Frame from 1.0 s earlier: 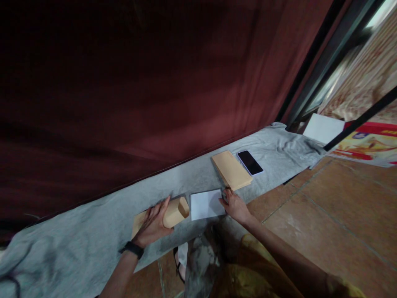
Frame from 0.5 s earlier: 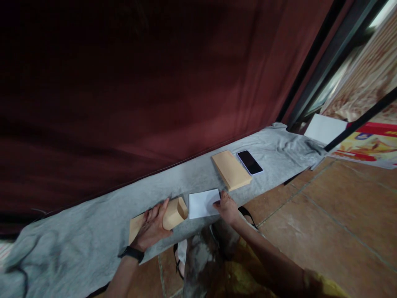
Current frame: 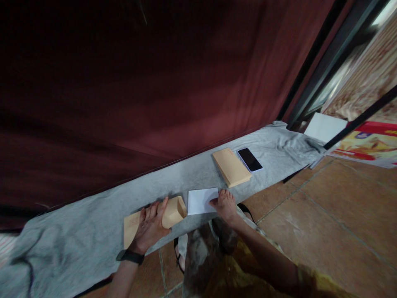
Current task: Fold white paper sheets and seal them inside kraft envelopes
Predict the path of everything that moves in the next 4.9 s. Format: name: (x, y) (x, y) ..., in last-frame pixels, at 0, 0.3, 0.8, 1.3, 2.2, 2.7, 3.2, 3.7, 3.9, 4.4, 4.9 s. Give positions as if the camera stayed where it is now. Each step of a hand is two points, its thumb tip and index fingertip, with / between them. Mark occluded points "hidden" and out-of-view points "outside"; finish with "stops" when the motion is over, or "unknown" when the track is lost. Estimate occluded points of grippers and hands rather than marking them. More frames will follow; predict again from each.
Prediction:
single kraft envelope: (155, 221) (155, 223) (157, 225) (161, 219) (163, 216) (163, 217) (167, 214) (174, 208) (175, 208) (178, 207) (179, 207)
folded white paper: (203, 201) (201, 203) (202, 200) (202, 196) (201, 196) (199, 197) (197, 198) (197, 197) (195, 199) (202, 202) hidden
left hand: (166, 227)/(166, 199) (167, 230)/(165, 201) (169, 232)/(166, 201) (174, 228)/(170, 197) (177, 227)/(172, 196) (177, 227)/(172, 196) (180, 225)/(177, 195) (188, 222)/(184, 191) (188, 222)/(185, 191) (190, 222)/(188, 191) (191, 222)/(189, 193)
right hand: (212, 202)/(219, 195) (214, 201)/(215, 199) (213, 199)/(216, 196) (211, 200)/(210, 196) (210, 198)/(207, 197) unknown

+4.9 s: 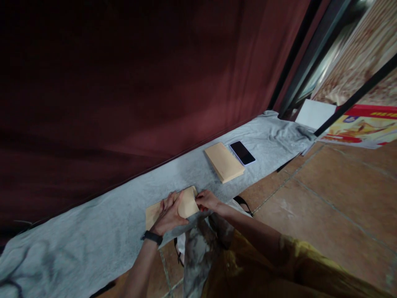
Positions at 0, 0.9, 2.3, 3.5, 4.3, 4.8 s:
single kraft envelope: (172, 209) (173, 212) (191, 190) stops
left hand: (186, 223)/(182, 193) (193, 220)/(191, 203) (201, 215)/(200, 202) (192, 214)/(189, 201) (196, 213)/(196, 207) (194, 211)/(195, 209)
right hand: (196, 205)/(196, 206) (201, 203)/(197, 207) (213, 197)/(210, 197) (202, 193)/(197, 185) (209, 201)/(207, 200) (209, 199)/(208, 200)

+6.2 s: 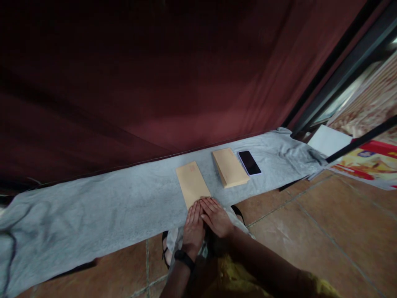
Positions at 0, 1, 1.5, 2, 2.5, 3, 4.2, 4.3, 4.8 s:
left hand: (199, 221)/(202, 205) (208, 218)/(205, 203) (202, 221)/(196, 206) (187, 219)/(194, 207) (188, 214)/(194, 207) (189, 213)/(192, 205) (202, 207)/(201, 210) (200, 206)/(198, 208) (195, 204)/(192, 207)
right hand: (202, 217)/(199, 203) (212, 213)/(205, 201) (213, 212)/(209, 199) (204, 214)/(200, 202) (202, 212)/(199, 202) (204, 209)/(201, 204) (205, 205)/(204, 207) (203, 206)/(199, 208) (204, 215)/(199, 204)

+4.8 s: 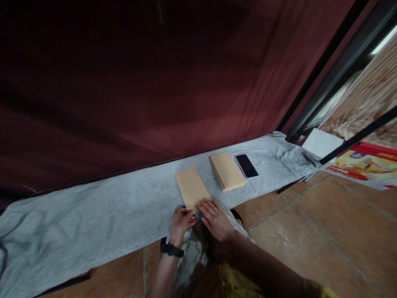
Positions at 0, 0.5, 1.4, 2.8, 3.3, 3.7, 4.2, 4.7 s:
left hand: (194, 209)/(191, 211) (198, 218)/(198, 210) (201, 227)/(195, 211) (194, 227)/(196, 210) (198, 226)/(197, 210) (198, 226)/(197, 210) (197, 226)/(197, 210) (188, 218)/(185, 209)
right hand: (204, 219)/(198, 208) (203, 221)/(198, 209) (211, 213)/(208, 202) (188, 184)/(186, 176) (201, 211)/(197, 199) (211, 203)/(208, 198) (209, 201)/(208, 198) (209, 198)/(212, 198)

